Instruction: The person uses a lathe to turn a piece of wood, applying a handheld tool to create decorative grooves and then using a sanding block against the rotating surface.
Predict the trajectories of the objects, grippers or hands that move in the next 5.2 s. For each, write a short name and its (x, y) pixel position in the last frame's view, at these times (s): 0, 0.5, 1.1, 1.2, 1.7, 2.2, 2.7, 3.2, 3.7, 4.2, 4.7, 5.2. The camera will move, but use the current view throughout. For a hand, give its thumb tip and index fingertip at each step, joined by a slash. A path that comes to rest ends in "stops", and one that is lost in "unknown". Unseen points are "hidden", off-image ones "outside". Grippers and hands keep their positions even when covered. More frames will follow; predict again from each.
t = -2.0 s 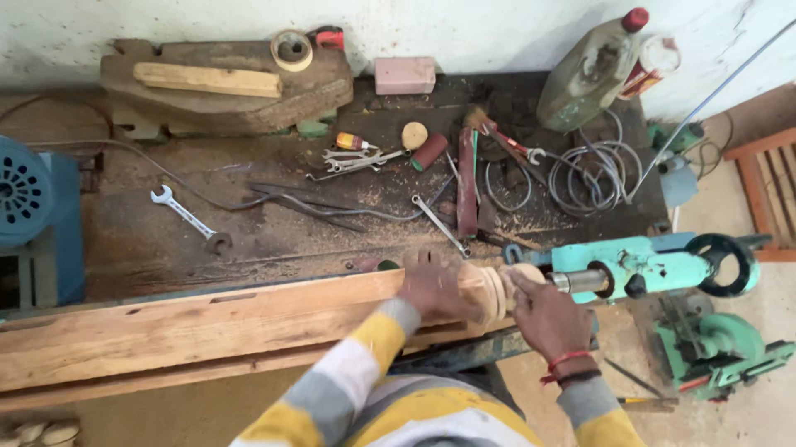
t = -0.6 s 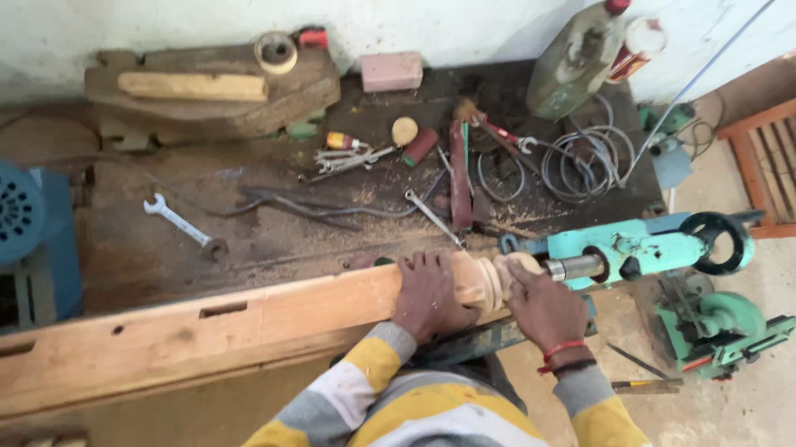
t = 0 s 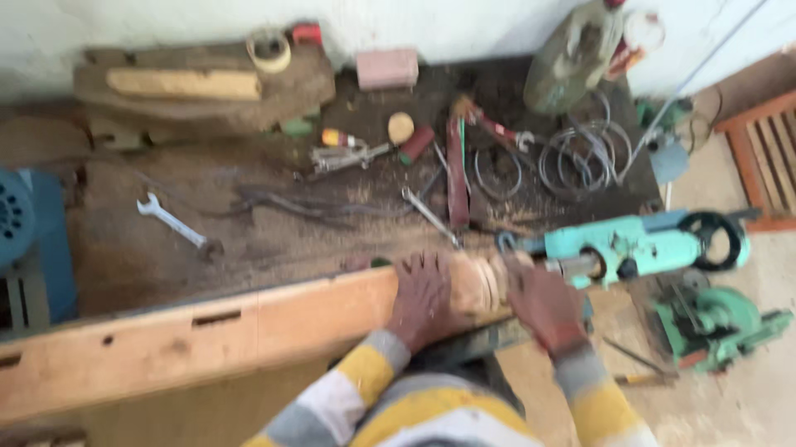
long wooden post with turned end: (267, 327) (266, 321) (268, 332) (271, 331) (262, 333) (263, 328) (257, 314) (268, 325) (262, 323) (263, 322) (268, 316) (261, 327)
small reddish sanding block: (504, 273) (499, 272) (498, 273) (502, 264) (496, 272) (496, 274) (489, 259) (505, 276) (491, 264) (494, 273) (500, 262) (493, 272)
left hand: (477, 322)/(442, 261) (488, 312)/(451, 257) (473, 297)/(455, 264) (479, 301)/(459, 255) (474, 310)/(455, 249) (471, 314)/(453, 249) (468, 306)/(452, 238) (478, 319)/(455, 252) (466, 284)/(445, 276) (462, 314)/(452, 257) (467, 308)/(455, 241) (465, 311)/(443, 254)
right hand: (509, 280)/(513, 268) (502, 276)/(495, 256) (502, 274)/(499, 254) (498, 265)/(497, 250) (503, 275)/(505, 264) (498, 281)/(495, 263) (498, 270)/(498, 261) (502, 274)/(502, 258) (493, 263)/(503, 260) (505, 274)/(505, 264) (502, 270)/(508, 264) (497, 279)/(494, 259)

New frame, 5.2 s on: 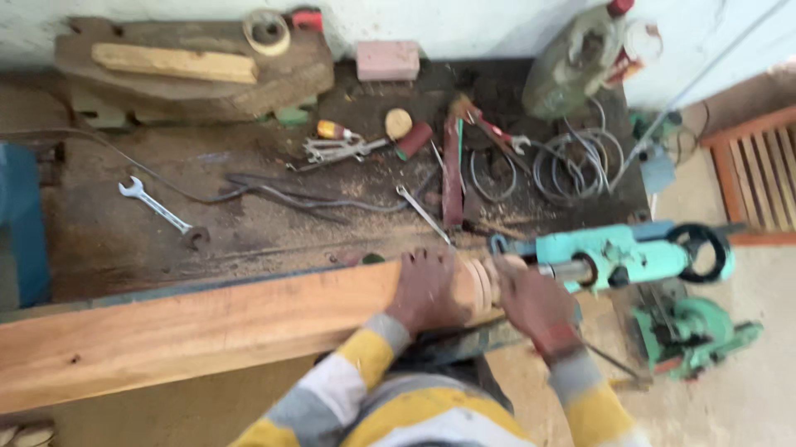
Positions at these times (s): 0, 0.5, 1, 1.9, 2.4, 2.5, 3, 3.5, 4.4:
long wooden post with turned end: (259, 323) (268, 325) (271, 330) (267, 317) (269, 325) (278, 320) (307, 303) (309, 303) (273, 319)
small reddish sanding block: (498, 274) (500, 269) (501, 278) (499, 266) (499, 241) (538, 240) (558, 257) (534, 261) (515, 275)
left hand: (467, 312)/(447, 254) (469, 310)/(462, 276) (472, 310)/(443, 253) (478, 317)/(454, 265) (482, 323)/(463, 251) (491, 323)/(485, 255) (506, 303)/(522, 250) (504, 310)/(495, 239) (473, 302)/(451, 260)
right hand: (502, 282)/(498, 262) (501, 271)/(498, 258) (509, 283)/(508, 273) (507, 274)/(520, 277) (504, 241)/(500, 235) (535, 238)/(523, 236) (573, 251)/(555, 255) (534, 274)/(527, 250) (522, 280)/(513, 261)

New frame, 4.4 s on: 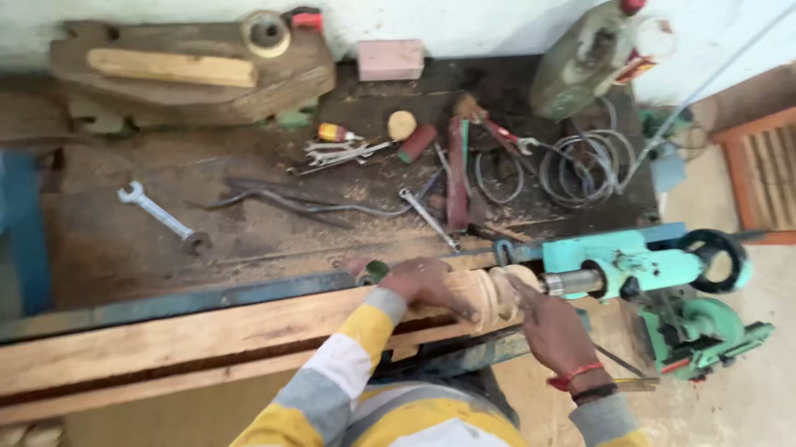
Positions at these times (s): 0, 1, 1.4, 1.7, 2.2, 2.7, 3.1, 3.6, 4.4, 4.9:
small reddish sanding block: (514, 289) (506, 288) (512, 292) (503, 285) (512, 290) (501, 277) (500, 270) (502, 279) (508, 286) (497, 271)
left hand: (470, 320)/(449, 273) (466, 338)/(452, 264) (469, 334)/(452, 264) (465, 332)/(453, 266) (481, 295)/(446, 259) (472, 312)/(445, 271) (470, 311)/(451, 281) (469, 309)/(444, 275) (474, 322)/(439, 263) (472, 320)/(442, 264)

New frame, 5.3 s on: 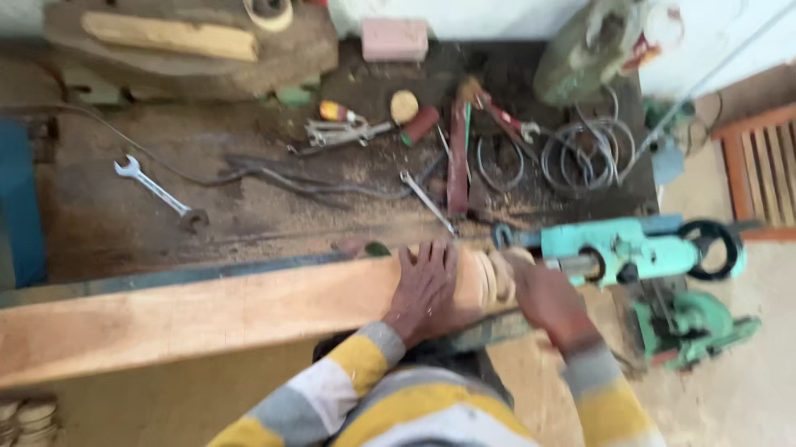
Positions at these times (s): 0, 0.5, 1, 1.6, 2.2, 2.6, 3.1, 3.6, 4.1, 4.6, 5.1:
small reddish sanding block: (510, 266) (499, 259) (498, 256) (497, 245) (514, 265) (496, 258) (498, 264) (515, 266) (502, 255) (515, 271) (507, 253)
left hand: (477, 318)/(449, 253) (470, 280)/(448, 260) (470, 298)/(447, 256) (469, 304)/(454, 237) (476, 308)/(458, 254) (467, 255)/(441, 244) (470, 270)/(445, 254) (487, 298)/(446, 257) (477, 293)/(443, 248) (465, 291)/(441, 256) (474, 301)/(446, 270)
right hand: (522, 278)/(512, 260) (503, 265)/(496, 241) (506, 266)/(505, 257) (506, 254)/(507, 249) (517, 276)/(502, 249) (501, 267)/(491, 248) (510, 273)/(499, 249) (520, 276)/(512, 256) (508, 258)/(507, 249) (516, 272)/(506, 247) (512, 257)/(509, 250)

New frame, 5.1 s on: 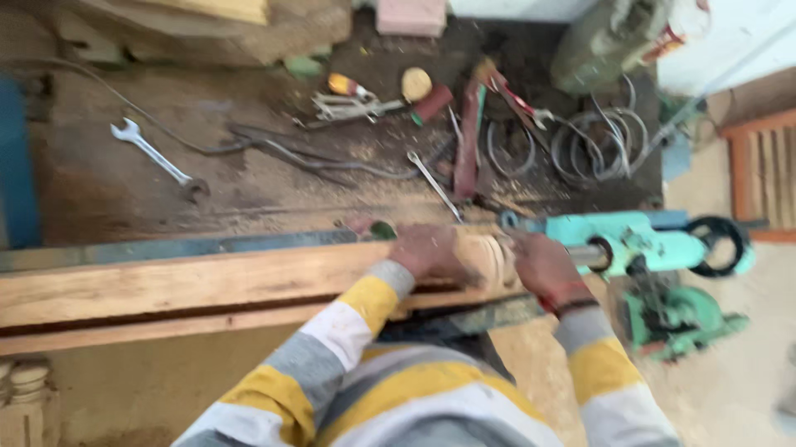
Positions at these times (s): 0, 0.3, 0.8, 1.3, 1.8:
left hand: (476, 293)/(449, 260) (473, 292)/(448, 249) (474, 291)/(453, 234) (471, 294)/(456, 234) (479, 285)/(458, 241)
right hand: (515, 251)/(512, 243) (520, 261)/(509, 237) (528, 270)/(515, 247) (522, 268)/(514, 247) (518, 256)/(509, 234)

